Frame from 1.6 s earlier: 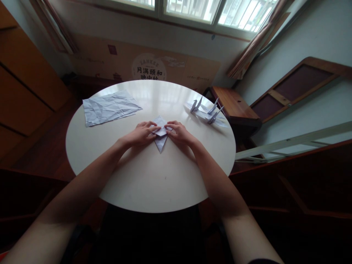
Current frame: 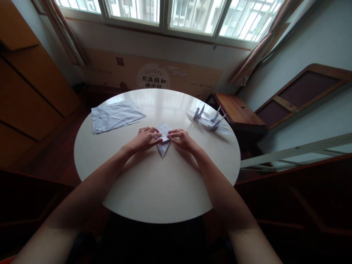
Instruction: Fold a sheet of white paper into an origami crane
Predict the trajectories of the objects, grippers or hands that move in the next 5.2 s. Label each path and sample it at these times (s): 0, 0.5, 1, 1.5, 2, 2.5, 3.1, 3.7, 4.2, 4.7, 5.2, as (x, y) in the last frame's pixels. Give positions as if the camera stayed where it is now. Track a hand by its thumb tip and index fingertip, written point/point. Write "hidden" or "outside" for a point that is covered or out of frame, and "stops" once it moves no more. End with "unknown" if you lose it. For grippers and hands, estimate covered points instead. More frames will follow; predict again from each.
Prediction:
partly folded white origami paper: (164, 139) (163, 136) (163, 133) (158, 128) (162, 126) (166, 137) (165, 133) (164, 136) (164, 136) (165, 133) (164, 132)
left hand: (162, 139)/(162, 137) (159, 140)/(162, 135) (159, 135)/(159, 138) (154, 128)/(154, 127) (148, 113)/(158, 122) (156, 136)/(165, 139) (161, 138)/(165, 136) (159, 139)/(162, 137) (158, 139)/(162, 136) (161, 142)/(162, 138) (160, 139)/(162, 138)
right hand: (170, 139)/(165, 138) (169, 140)/(165, 136) (166, 141)/(165, 130) (173, 129)/(177, 112) (173, 128)/(173, 125) (180, 122)/(177, 122) (169, 134)/(166, 133) (171, 136)/(166, 134) (172, 137)/(167, 135) (170, 137)/(167, 135) (168, 142)/(166, 136)

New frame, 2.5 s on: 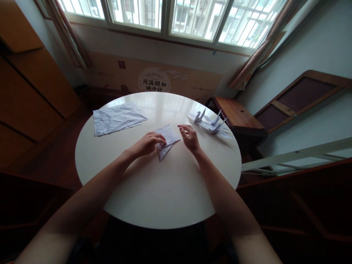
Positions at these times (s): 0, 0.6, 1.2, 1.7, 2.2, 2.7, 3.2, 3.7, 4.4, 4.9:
left hand: (157, 139)/(166, 143) (162, 141)/(166, 139) stops
right hand: (182, 125)/(178, 125) (171, 137)/(167, 136) (172, 139)/(167, 137) (173, 140)/(168, 137) (171, 140)/(168, 138) (169, 145)/(167, 139) (171, 143)/(167, 139) (170, 143)/(167, 139) (171, 143)/(167, 139) (173, 142)/(170, 142)

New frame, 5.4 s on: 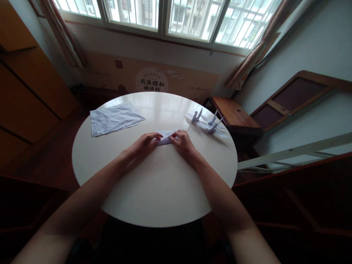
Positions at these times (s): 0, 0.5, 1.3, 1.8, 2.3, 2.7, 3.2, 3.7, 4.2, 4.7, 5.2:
right hand: (170, 138)/(170, 139) (168, 138)/(166, 137) (169, 140)/(166, 139) (164, 142)/(164, 143) (165, 143)/(163, 136) stops

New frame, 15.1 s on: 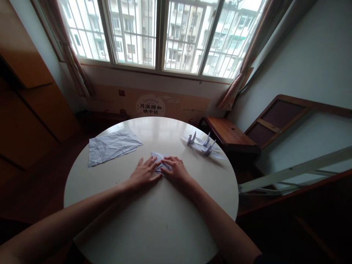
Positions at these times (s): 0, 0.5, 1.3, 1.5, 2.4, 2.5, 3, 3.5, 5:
partly folded white origami paper: (160, 164) (161, 166) (162, 164) (162, 165) (167, 168) (167, 168) (162, 172) (160, 171) (160, 161)
left hand: (160, 173)/(161, 162) (160, 174)/(161, 162) (161, 173)/(161, 160) (161, 173)/(160, 161) (163, 174)/(164, 163) (163, 175)/(165, 163) (161, 173)/(160, 171) (156, 168)/(160, 173) (158, 165)/(160, 166)
right hand: (160, 169)/(160, 161) (163, 162)/(161, 160) (163, 162)/(162, 160) (164, 162)/(162, 160) (167, 160)/(170, 155) (168, 159)/(170, 155) (169, 160)/(166, 161) (170, 165)/(166, 163) (167, 160)/(163, 160)

